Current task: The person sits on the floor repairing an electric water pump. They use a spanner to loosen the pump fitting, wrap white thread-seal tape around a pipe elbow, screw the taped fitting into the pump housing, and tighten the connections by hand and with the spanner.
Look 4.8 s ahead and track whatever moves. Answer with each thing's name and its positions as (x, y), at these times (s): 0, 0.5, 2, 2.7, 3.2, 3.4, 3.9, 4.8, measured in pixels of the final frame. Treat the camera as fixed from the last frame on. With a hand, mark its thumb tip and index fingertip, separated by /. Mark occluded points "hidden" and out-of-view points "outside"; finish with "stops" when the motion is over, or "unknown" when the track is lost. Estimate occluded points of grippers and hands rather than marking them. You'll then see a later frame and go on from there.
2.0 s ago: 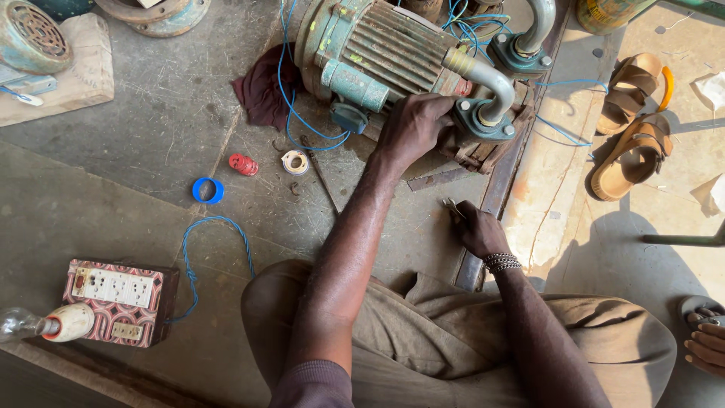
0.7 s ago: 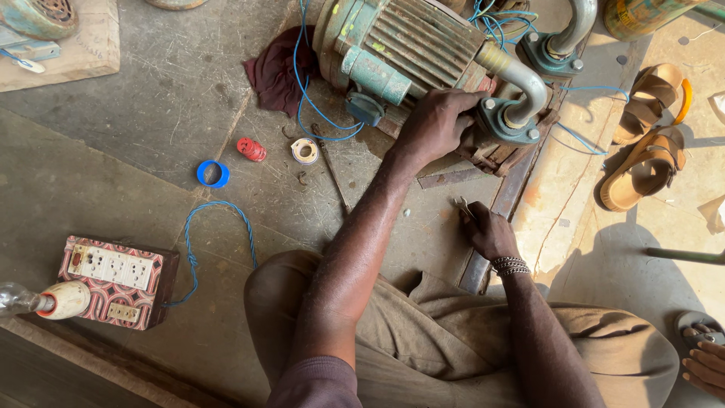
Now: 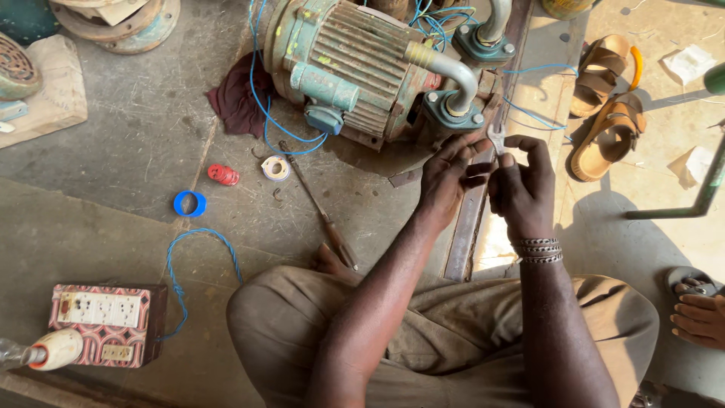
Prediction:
steel open-ended spanner: (500, 156) (491, 145) (419, 205) stops
left hand: (462, 153)/(471, 143) (475, 145)/(474, 144) (485, 141)/(491, 134) (486, 139)/(493, 133) (486, 140)/(492, 133) (484, 138)/(491, 132) (484, 138)/(492, 133) (473, 152)/(484, 154)
right hand: (504, 156)/(504, 149) (495, 146)/(499, 149) (496, 122)/(496, 111) (499, 124)/(503, 114) (498, 122)/(503, 115) (499, 122)/(507, 116) (497, 122)/(503, 115) (497, 117)/(499, 109)

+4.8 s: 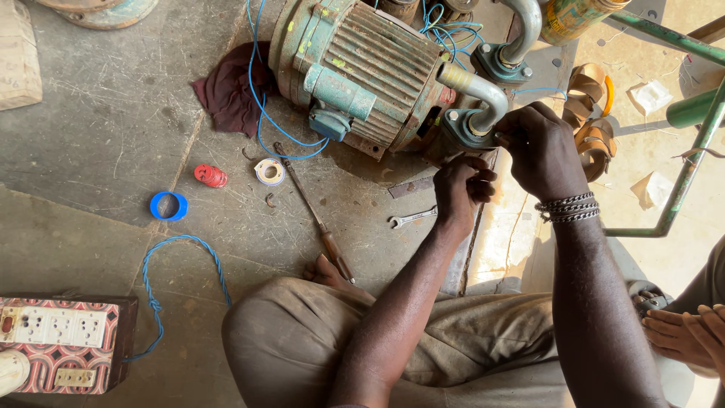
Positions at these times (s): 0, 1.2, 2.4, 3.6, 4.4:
metal pipe elbow with teal flange: (486, 92) (477, 91) (541, 105) (520, 119) (520, 129)
steel hex bolt: (452, 116) (394, 93) hidden hidden (423, 137)
left hand: (470, 166)/(480, 169) (389, 90)/(392, 92) (469, 167)/(460, 98) (459, 169)/(458, 124) (461, 166)/(459, 117)
right hand: (502, 136)/(506, 128) (470, 118)/(490, 95) (560, 112)/(538, 124) (553, 144)/(518, 145) (546, 163)/(543, 152)

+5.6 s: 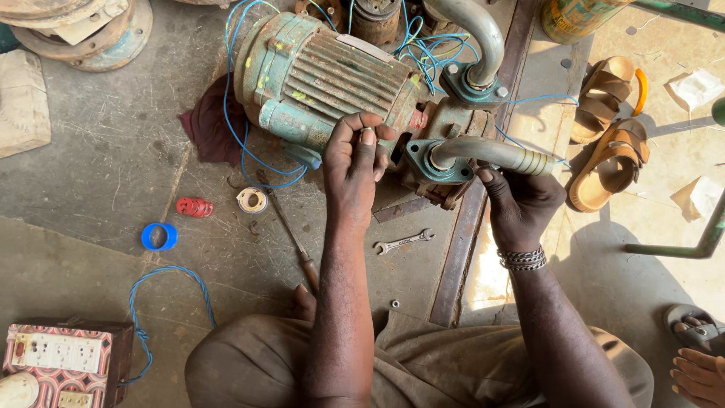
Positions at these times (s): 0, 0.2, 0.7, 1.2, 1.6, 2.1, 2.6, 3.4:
steel hex bolt: (367, 130) (368, 125) (414, 136) (416, 147) stops
left hand: (370, 130)/(380, 121) (375, 128)/(378, 119) (417, 141)/(414, 123) (403, 148)/(404, 125) (391, 180)/(393, 162) (418, 193)/(415, 183) (434, 179)/(432, 164) (447, 167)/(451, 174)
right hand: (483, 171)/(495, 158) (475, 173)/(487, 161) (469, 176)/(480, 167) (467, 182)/(471, 168) (463, 196)/(467, 189) (469, 177)/(470, 153) (472, 177)/(458, 157) (465, 173)/(471, 158)

